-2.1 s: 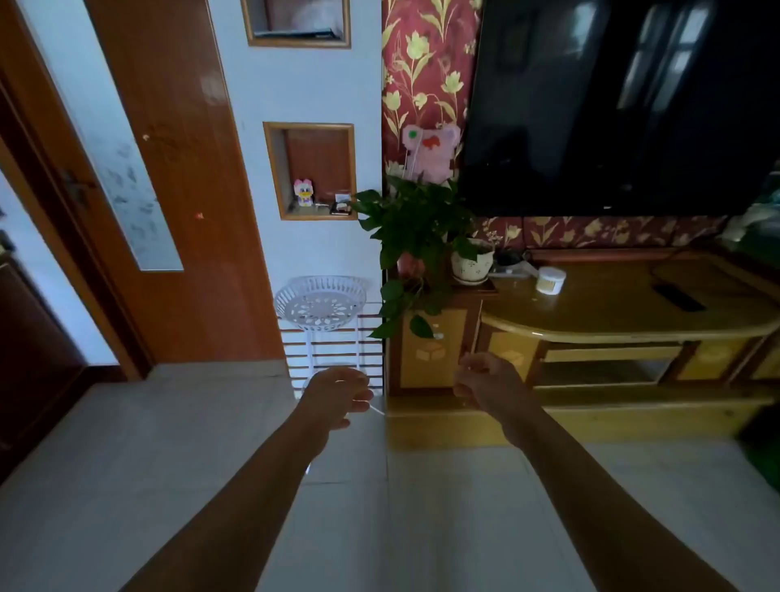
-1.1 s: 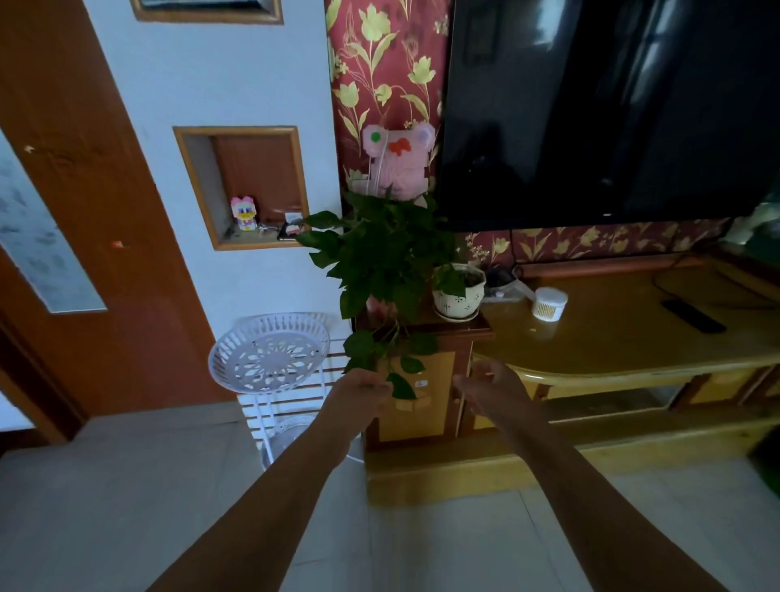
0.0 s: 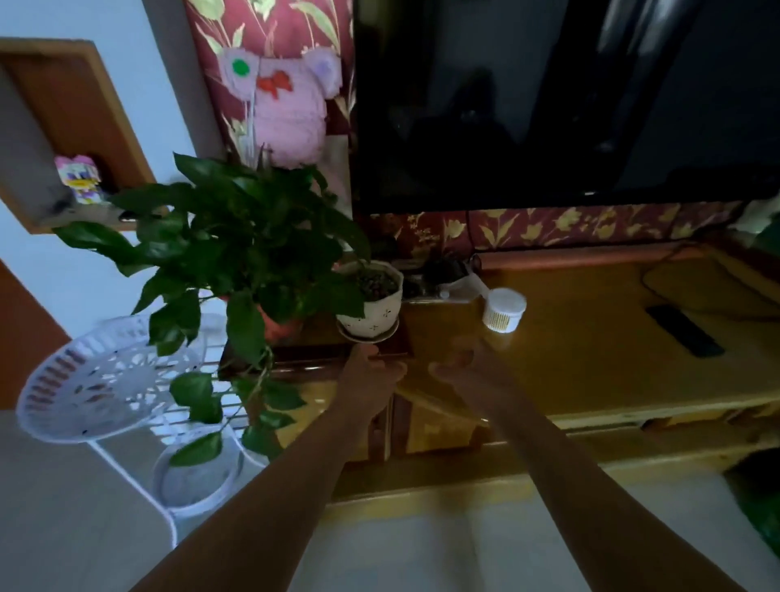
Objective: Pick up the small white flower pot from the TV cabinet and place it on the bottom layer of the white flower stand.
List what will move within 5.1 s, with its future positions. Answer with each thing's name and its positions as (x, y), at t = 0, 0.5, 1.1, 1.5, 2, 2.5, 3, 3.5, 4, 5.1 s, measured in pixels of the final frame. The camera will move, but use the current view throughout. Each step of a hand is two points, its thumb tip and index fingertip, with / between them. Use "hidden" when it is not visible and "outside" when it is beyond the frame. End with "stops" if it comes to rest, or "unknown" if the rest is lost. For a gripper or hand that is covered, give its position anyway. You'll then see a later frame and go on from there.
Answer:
small white octagonal flower pot: (369, 303) (369, 303) (369, 303) (368, 301) (363, 302) (369, 303) (415, 299) (433, 252) (372, 294) outside
left hand: (419, 369)/(386, 351) (433, 338)/(405, 329) (397, 337)/(364, 326) (388, 322)/(342, 316) (392, 320)/(342, 303) (396, 323)/(349, 304) (447, 322)/(393, 293) (487, 283)/(399, 241) (468, 347)/(306, 281) outside
right hand: (431, 366)/(449, 342) (431, 333)/(438, 307) (412, 330)/(410, 288) (399, 339)/(397, 284) (385, 345)/(388, 277) (392, 345)/(393, 277) (440, 347)/(441, 270) (473, 319)/(470, 210) (438, 399)/(426, 208) outside

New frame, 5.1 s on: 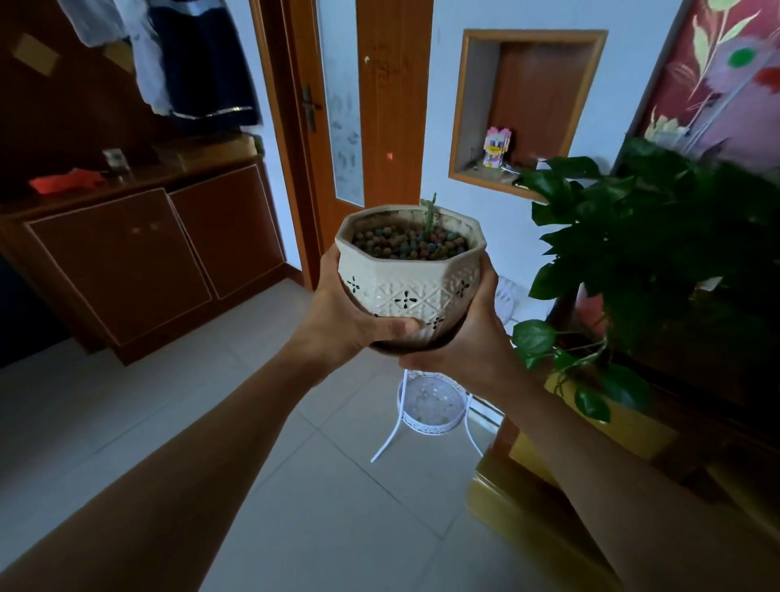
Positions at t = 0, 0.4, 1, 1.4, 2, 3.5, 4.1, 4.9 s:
small white octagonal flower pot: (409, 277) (385, 288) (395, 369) (409, 404) (432, 413) (433, 393) stops
left hand: (421, 334)/(365, 237) (383, 333)/(366, 262) (386, 401)/(377, 345) (403, 434)/(394, 380) (429, 436)/(419, 393) (435, 408)/(423, 379) (434, 414)/(421, 383) (430, 406)/(415, 385)
right hand: (397, 362)/(463, 241) (365, 346)/(436, 269) (382, 418)/(429, 361) (397, 445)/(438, 395) (423, 444)/(456, 403) (424, 412)/(453, 382) (426, 417)/(448, 386) (445, 394)/(443, 389)

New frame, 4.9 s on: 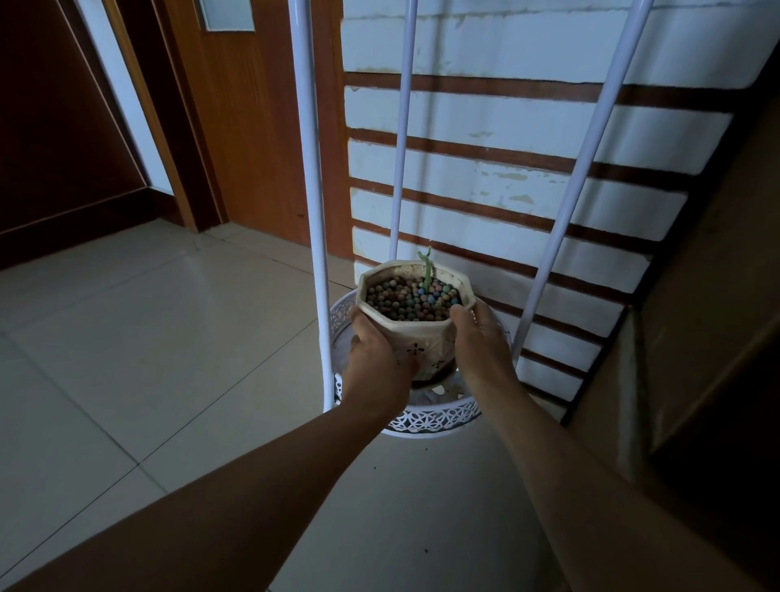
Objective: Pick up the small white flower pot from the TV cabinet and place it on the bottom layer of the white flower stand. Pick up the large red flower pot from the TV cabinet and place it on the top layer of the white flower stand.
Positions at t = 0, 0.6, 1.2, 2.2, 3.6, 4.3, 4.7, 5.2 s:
left hand: (414, 352)/(365, 300) (429, 353)/(372, 301) (419, 218)/(343, 189) unknown
right hand: (455, 307)/(446, 298) (455, 302)/(463, 293) (480, 201)/(552, 212) unknown

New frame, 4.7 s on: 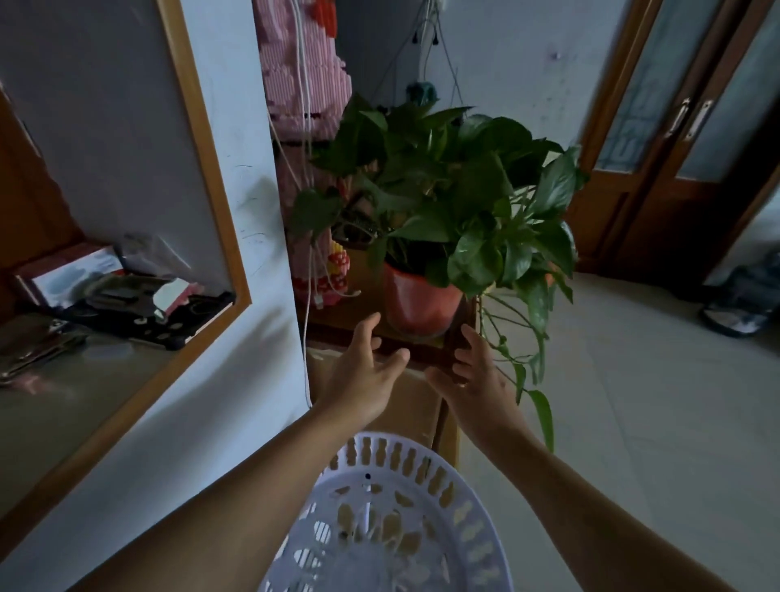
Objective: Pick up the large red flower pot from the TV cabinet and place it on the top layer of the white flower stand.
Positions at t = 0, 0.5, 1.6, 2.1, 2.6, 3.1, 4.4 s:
large red pot with leafy plant: (422, 295) (423, 293) (424, 280) (460, 271) (547, 274) (631, 458) (408, 547)
left hand: (407, 344)/(380, 305) (418, 332)/(384, 282) (428, 308)/(390, 256) (475, 304)/(423, 230) (593, 326)/(512, 189) outside/(607, 386) outside/(337, 524)
right hand: (426, 367)/(458, 320) (414, 362)/(457, 302) (413, 343)/(476, 269) (447, 348)/(539, 249) (541, 384)/(739, 227) outside outside/(488, 556)

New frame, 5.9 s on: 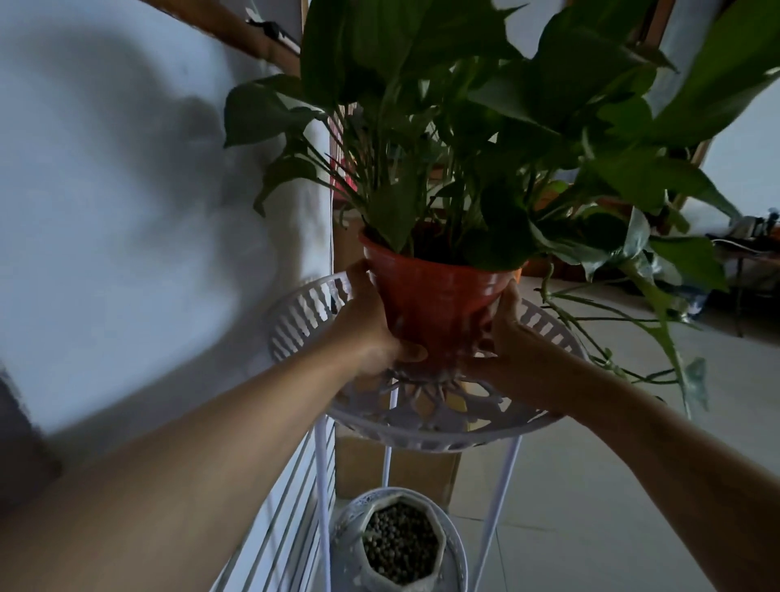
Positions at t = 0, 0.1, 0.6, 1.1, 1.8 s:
left hand: (423, 349)/(372, 255) (422, 350)/(368, 257) (412, 365)/(362, 290) (406, 357)/(367, 257) (432, 390)/(370, 286)
right hand: (449, 358)/(500, 263) (448, 361)/(494, 267) (436, 369)/(476, 282) (446, 376)/(495, 283) (446, 398)/(496, 300)

